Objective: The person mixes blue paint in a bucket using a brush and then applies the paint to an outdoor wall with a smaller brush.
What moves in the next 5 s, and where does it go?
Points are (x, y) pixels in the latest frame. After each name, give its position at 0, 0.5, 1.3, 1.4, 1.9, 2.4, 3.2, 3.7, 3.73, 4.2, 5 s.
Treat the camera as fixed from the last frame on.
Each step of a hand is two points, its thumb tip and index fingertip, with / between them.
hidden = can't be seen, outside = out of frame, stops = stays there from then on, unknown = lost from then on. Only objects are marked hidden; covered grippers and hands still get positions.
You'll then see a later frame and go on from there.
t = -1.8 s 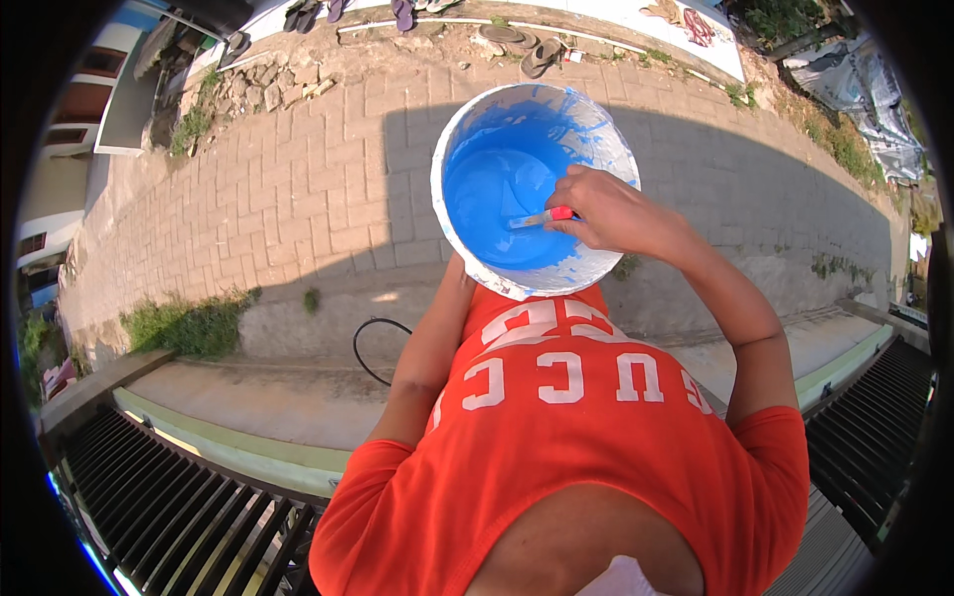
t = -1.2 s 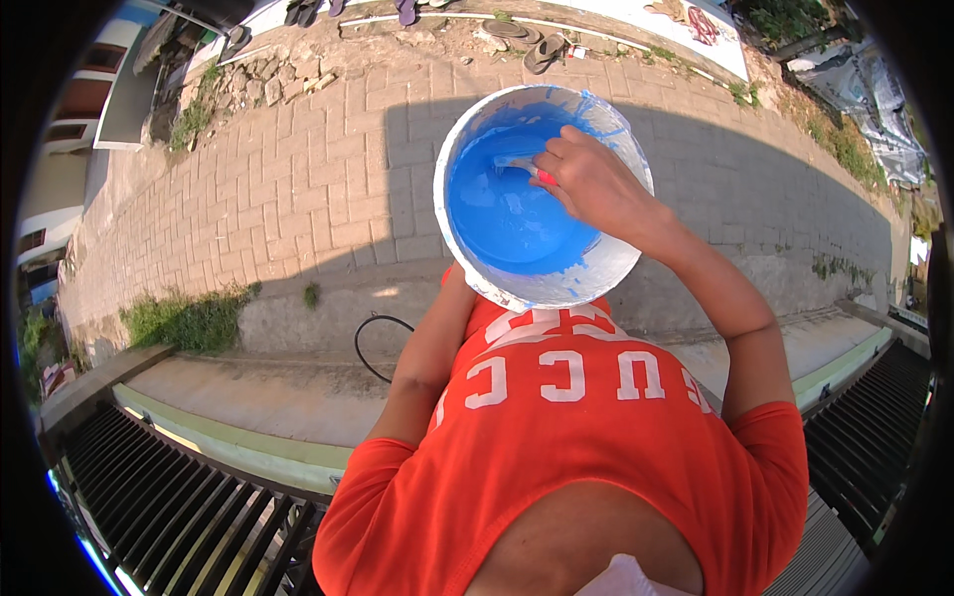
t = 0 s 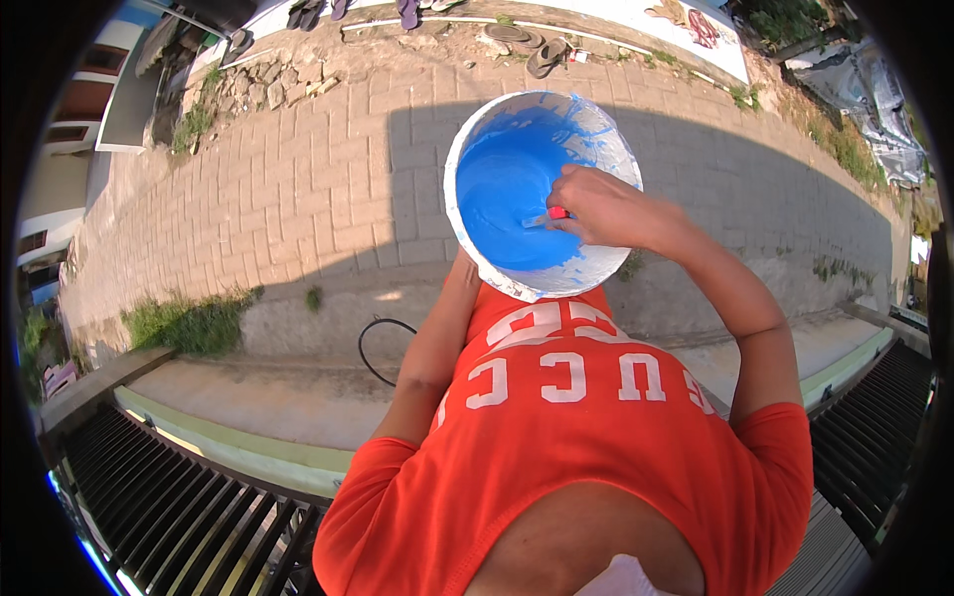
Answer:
white bucket of blue paint: (543, 195) (540, 199) (525, 195) (514, 187) (518, 172) hidden hidden hidden hidden hidden hidden
wide paintbrush with red-tipped handle: (544, 219) (537, 202) (529, 210) (534, 197) (555, 224) (543, 198) (467, 119) (376, 97) (371, 96) (286, 53) (229, 8)
left hand: (478, 185)/(512, 166) (482, 187)/(513, 168) (477, 181)/(503, 162) (473, 179)/(498, 160) (468, 174)/(491, 152) unknown
right hand: (557, 222)/(562, 214) (552, 214)/(561, 205) (551, 222)/(547, 210) (561, 211)/(553, 196) (574, 230)/(561, 216) (541, 194)/(552, 190) (472, 116)/(482, 104) (387, 87)/(381, 91) (379, 84)/(376, 87) (281, 38)/(294, 35) outside

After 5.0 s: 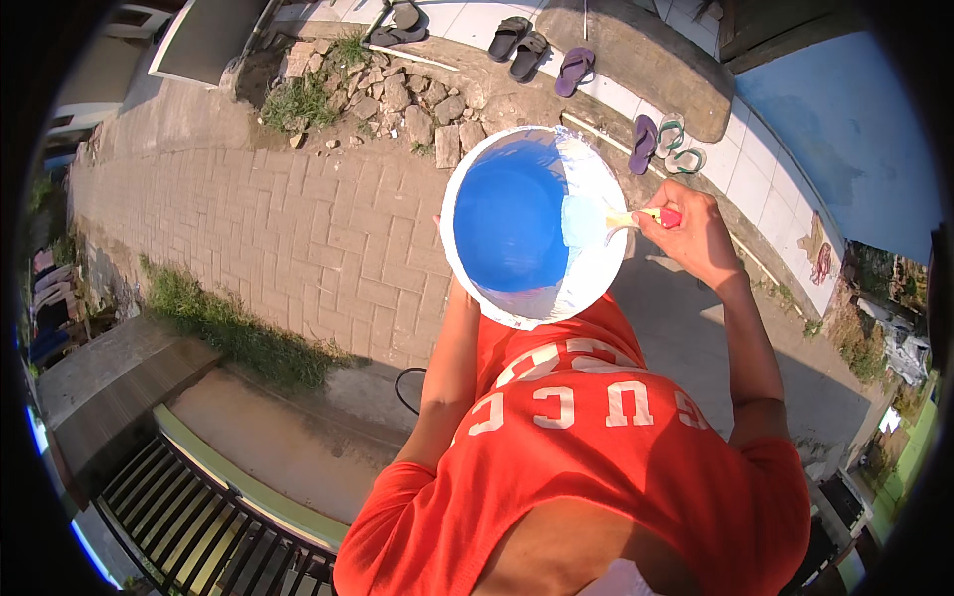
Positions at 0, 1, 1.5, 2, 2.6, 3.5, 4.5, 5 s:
white bucket of blue paint: hidden (507, 37) (493, 10) outside outside stops
wide paintbrush with red-tipped handle: (614, 221) (552, 35) outside outside outside outside outside outside
right hand: (641, 216)/(656, 211) (565, 32)/(567, 39) outside outside outside outside outside/(498, 0) (599, 17)/(605, 17)

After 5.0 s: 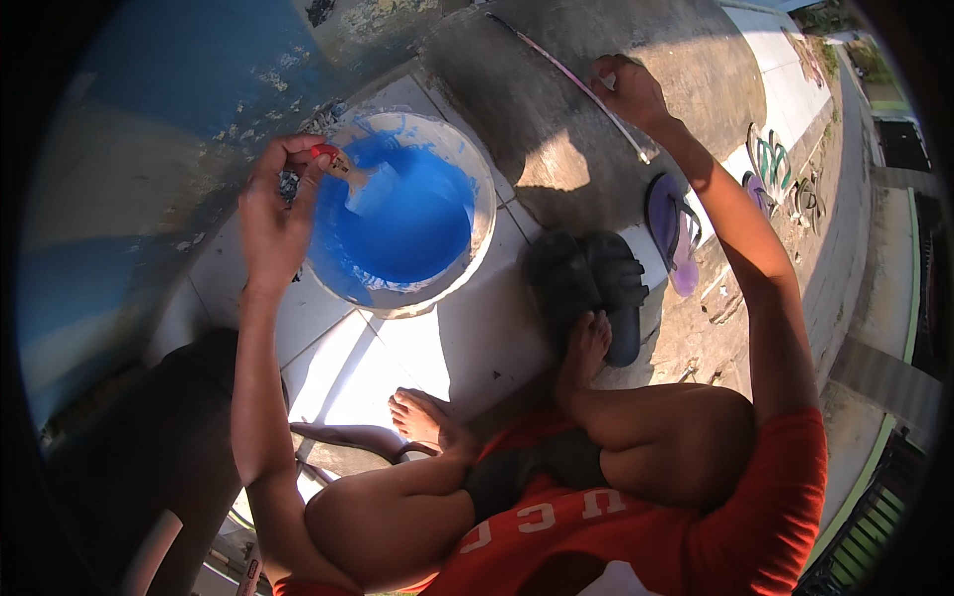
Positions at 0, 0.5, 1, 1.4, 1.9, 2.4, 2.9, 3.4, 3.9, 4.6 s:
wide paintbrush with red-tipped handle: (352, 176) (355, 178) (369, 166) (359, 166) (343, 179) (325, 182) (325, 179) (333, 182) (332, 174) (322, 176)
long thin pink stick with black end: (575, 79) (613, 78) (642, 165) (617, 208) (559, 231) (719, 155) (466, 189) (481, 188) (464, 191) (467, 212)
left hand: (323, 156)/(322, 143) (320, 153)/(319, 139) (333, 130)/(333, 118) (329, 129)/(328, 114) (313, 140)/(311, 128) (308, 140)/(307, 120) (305, 161)/(309, 142) stops
right hand: (595, 82)/(599, 72) (605, 65)/(601, 59) (648, 134)/(633, 128) (620, 190)/(607, 190) (558, 290)/(581, 240) (724, 142)/(709, 162) (490, 181)/(486, 180) (461, 226)/(453, 227) (445, 204)/(448, 202) (459, 218)/(451, 222)

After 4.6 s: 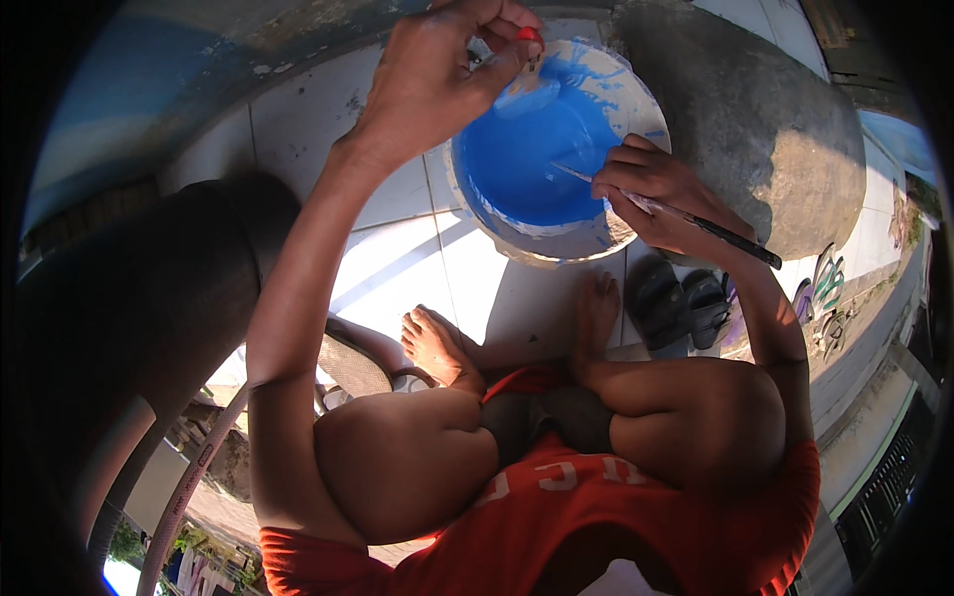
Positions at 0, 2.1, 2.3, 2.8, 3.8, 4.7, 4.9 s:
long thin pink stick with black end: (659, 207) (653, 216) (628, 193) (653, 189) (670, 212) (629, 167) (644, 190)
right hand: (613, 192)/(607, 192) (605, 217)/(593, 219) (600, 176)/(587, 174) (608, 180)/(597, 177) (626, 202)/(618, 208) (586, 153)/(585, 155) (595, 189)/(597, 191)

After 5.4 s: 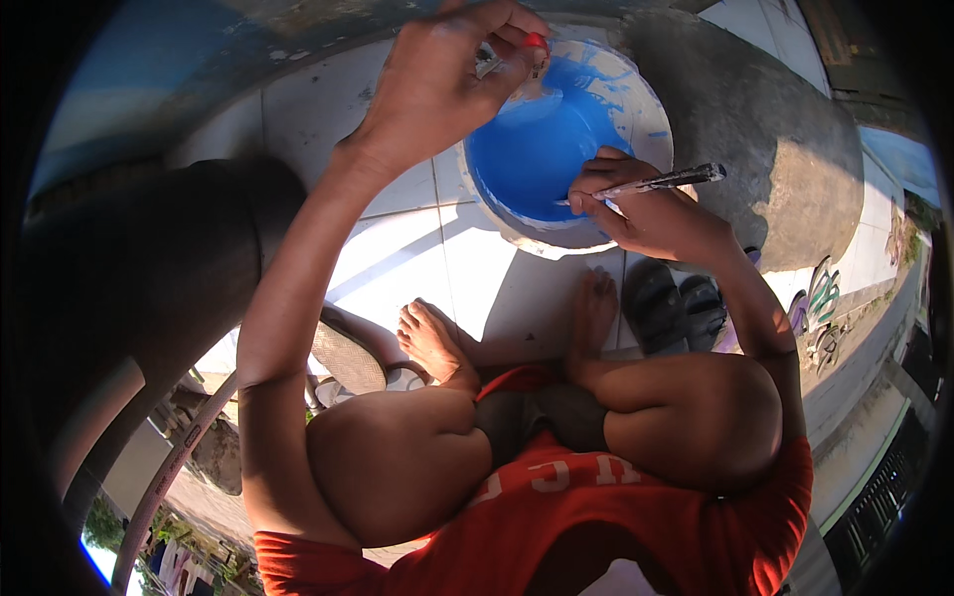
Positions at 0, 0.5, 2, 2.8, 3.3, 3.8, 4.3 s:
wide paintbrush with red-tipped handle: (534, 79) (534, 80) (544, 93) (544, 109) (553, 118) (548, 123) (557, 123)
long thin pink stick with black end: (638, 186) (638, 177) (701, 136) (712, 146) (694, 130) (709, 147) (694, 132)
left hand: (528, 58)/(543, 44) (531, 55)/(542, 36) (539, 69)/(554, 54) (537, 83)/(568, 73) (537, 89)/(570, 83) (544, 94)/(578, 89) (553, 98)/(581, 92)
right hand: (590, 195)/(585, 192) (581, 186)/(582, 190) (652, 131)/(645, 127) (665, 143)/(656, 144) (657, 128)/(646, 140) (675, 145)/(665, 149) (647, 132)/(639, 143)

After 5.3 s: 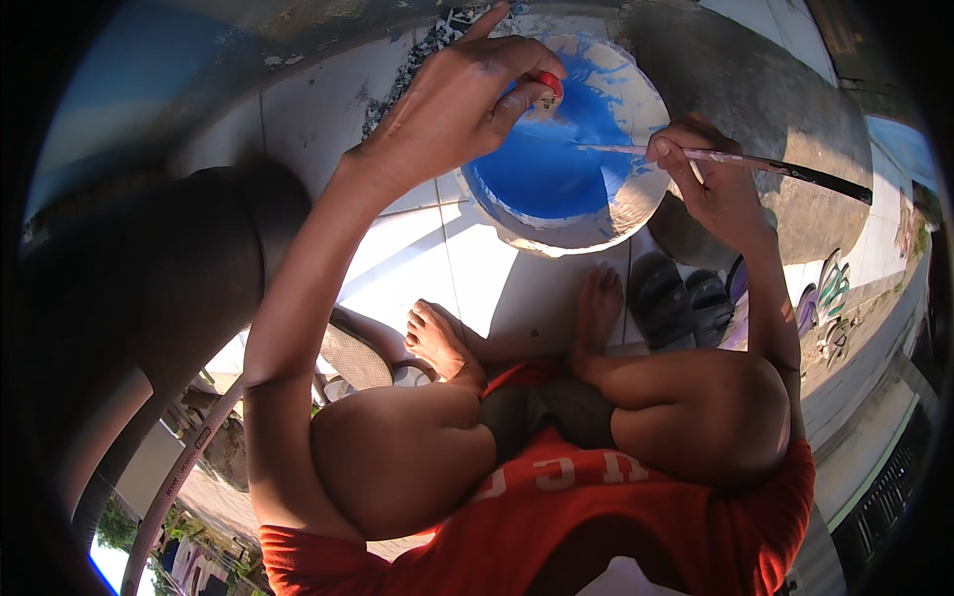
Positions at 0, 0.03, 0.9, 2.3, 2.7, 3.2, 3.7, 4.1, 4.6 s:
wide paintbrush with red-tipped handle: (544, 107) (542, 111) (539, 157) (521, 159) (520, 112) (520, 107) (520, 104) (523, 96) (522, 94)
long thin pink stick with black end: (721, 156) (727, 156) (689, 222) (678, 214) (634, 198) (664, 215) (639, 225) (641, 234) (626, 225)
left hand: (523, 89)/(557, 79) (522, 95)/(556, 84) (486, 193)/(528, 182) (480, 173)/(503, 158) (483, 117)/(501, 106) (492, 113)/(507, 100) (501, 102)/(513, 88) (491, 98)/(520, 79) (489, 89)/(514, 77)
right hand: (659, 148)/(657, 151) (668, 144)/(664, 148) (638, 196)/(632, 190) (626, 206)/(624, 207) (578, 198)/(575, 198) (609, 206)/(612, 208) (595, 211)/(594, 210) (589, 215)/(593, 216) (581, 207)/(579, 210)

